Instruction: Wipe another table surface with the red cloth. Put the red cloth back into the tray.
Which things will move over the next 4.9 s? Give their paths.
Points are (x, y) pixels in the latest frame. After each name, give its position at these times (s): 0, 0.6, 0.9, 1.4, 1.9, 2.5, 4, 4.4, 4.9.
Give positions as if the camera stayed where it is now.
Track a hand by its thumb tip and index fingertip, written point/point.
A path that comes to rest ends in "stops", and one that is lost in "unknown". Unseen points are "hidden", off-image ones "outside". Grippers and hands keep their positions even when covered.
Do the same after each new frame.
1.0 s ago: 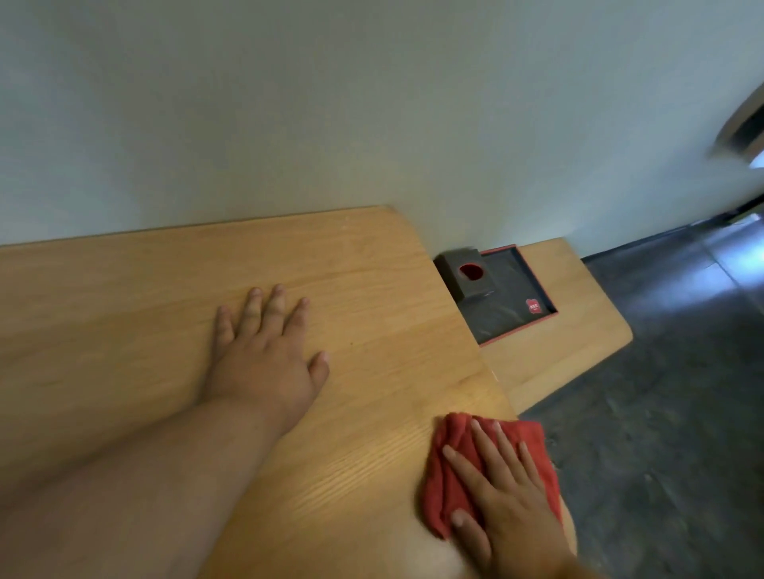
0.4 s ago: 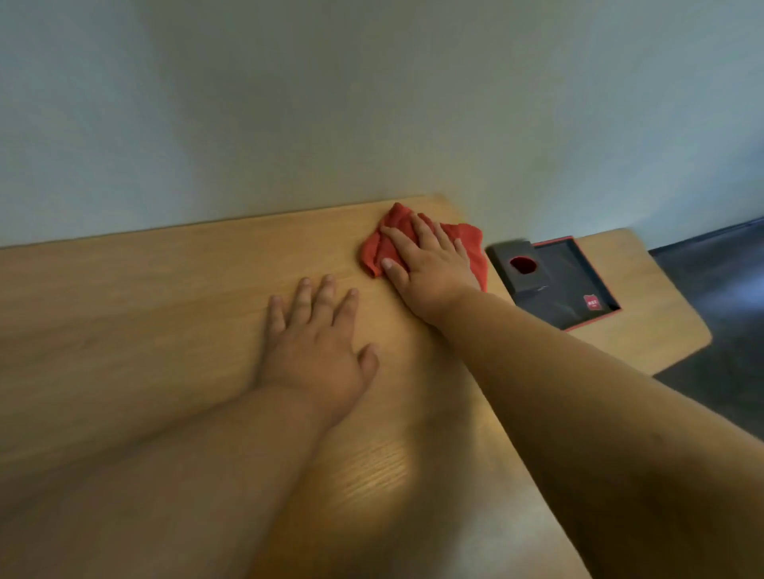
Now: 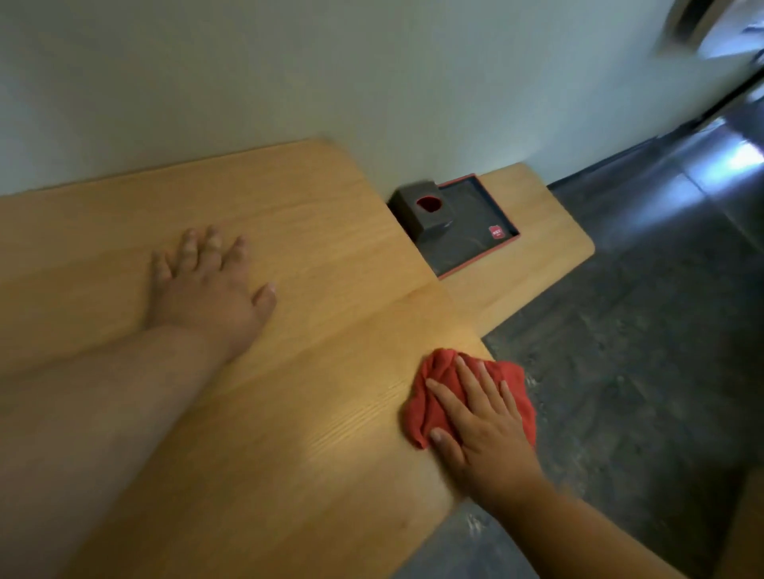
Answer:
red cloth: (469, 399) (341, 213) (310, 171) (475, 412) (313, 203) (466, 374) outside outside (762, 197)
left hand: (271, 282)/(238, 236) (277, 282)/(244, 231) (269, 277)/(236, 227) (274, 280)/(238, 233) (273, 282)/(239, 232) (275, 285)/(241, 238) outside outside outside/(733, 163)
right hand: (429, 427)/(429, 378) (299, 220)/(305, 188) (268, 179)/(279, 154) (434, 440)/(438, 395) (267, 219)/(274, 184) (427, 385)/(431, 344) unknown

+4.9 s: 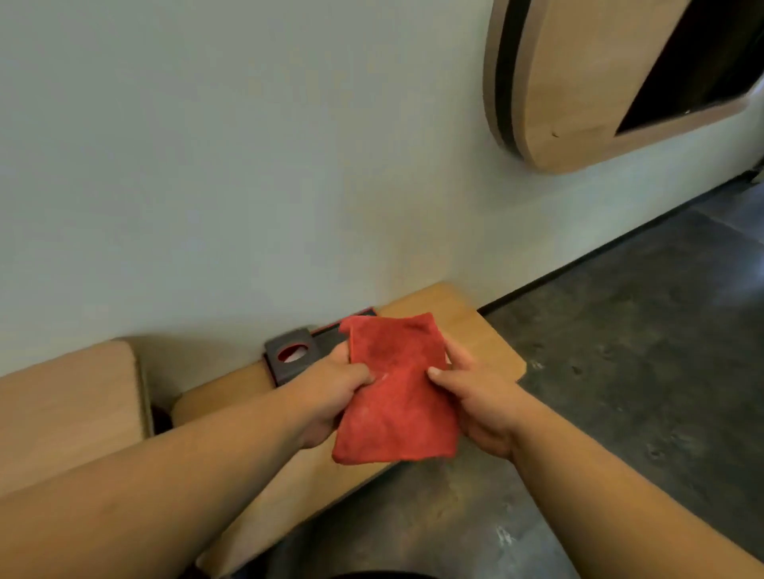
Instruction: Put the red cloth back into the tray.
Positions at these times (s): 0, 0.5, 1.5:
red cloth: (396, 389) (380, 349) (354, 333)
left hand: (382, 381)/(384, 346) (365, 359)/(355, 328) (352, 337)/(341, 319)
right hand: (426, 368)/(416, 331) (400, 349)/(376, 307) (359, 331)/(353, 312)

